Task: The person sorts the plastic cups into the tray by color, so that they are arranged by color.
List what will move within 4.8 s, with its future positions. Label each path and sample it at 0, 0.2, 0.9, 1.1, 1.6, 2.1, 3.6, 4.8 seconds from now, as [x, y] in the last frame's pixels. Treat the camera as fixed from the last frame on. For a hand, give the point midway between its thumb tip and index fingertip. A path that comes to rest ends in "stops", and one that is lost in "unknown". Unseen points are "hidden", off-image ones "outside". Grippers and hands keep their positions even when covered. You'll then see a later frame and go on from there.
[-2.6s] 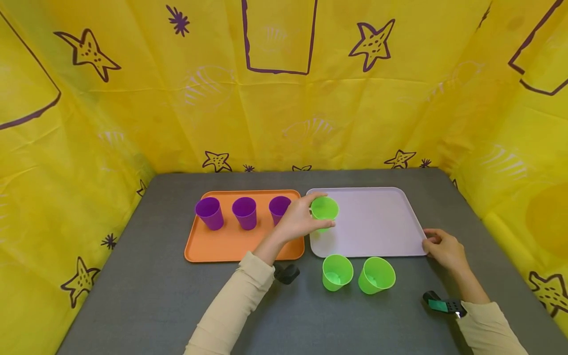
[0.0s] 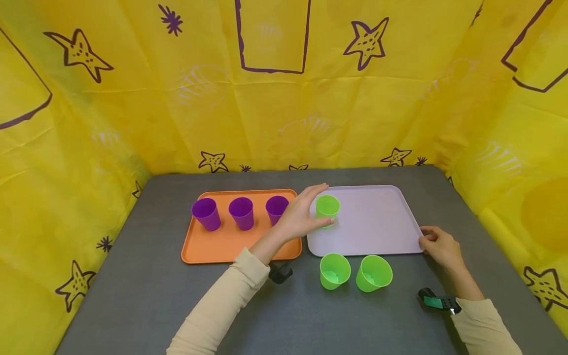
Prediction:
green plastic cup: [334, 271] [334, 271] [334, 271] [334, 271] [334, 270] [334, 271] [367, 225] [370, 211]
left hand: [329, 204] [328, 213] [334, 252] [336, 263] [338, 273] [338, 273] [372, 224] [371, 206]

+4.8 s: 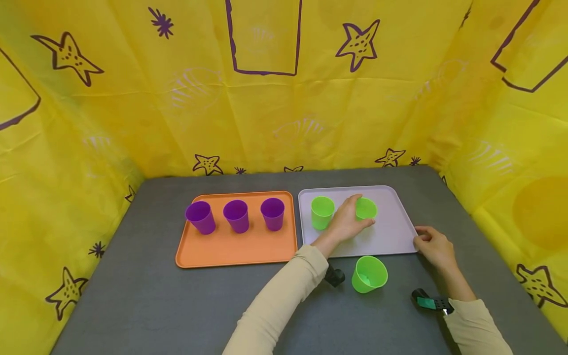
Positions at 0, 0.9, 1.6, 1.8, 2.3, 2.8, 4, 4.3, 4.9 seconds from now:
left hand: [366, 207] [362, 205] [362, 204] [364, 203] [378, 199] [398, 222] [376, 274] stops

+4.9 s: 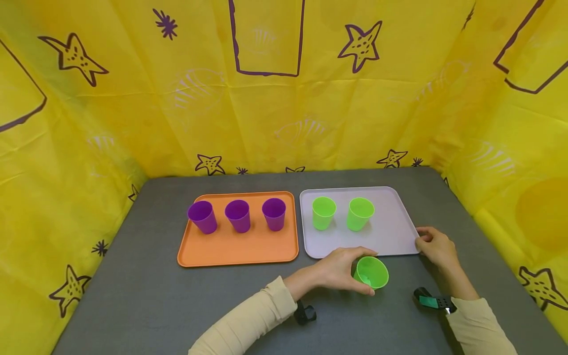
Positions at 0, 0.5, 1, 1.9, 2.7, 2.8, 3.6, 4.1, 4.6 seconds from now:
green plastic cup: [371, 274] [378, 265] [392, 248] [397, 228] [397, 225] [397, 225] [398, 216] stops
left hand: [374, 276] [382, 268] [398, 248] [400, 225] [398, 221] [398, 220] [398, 212] [396, 207] [398, 206]

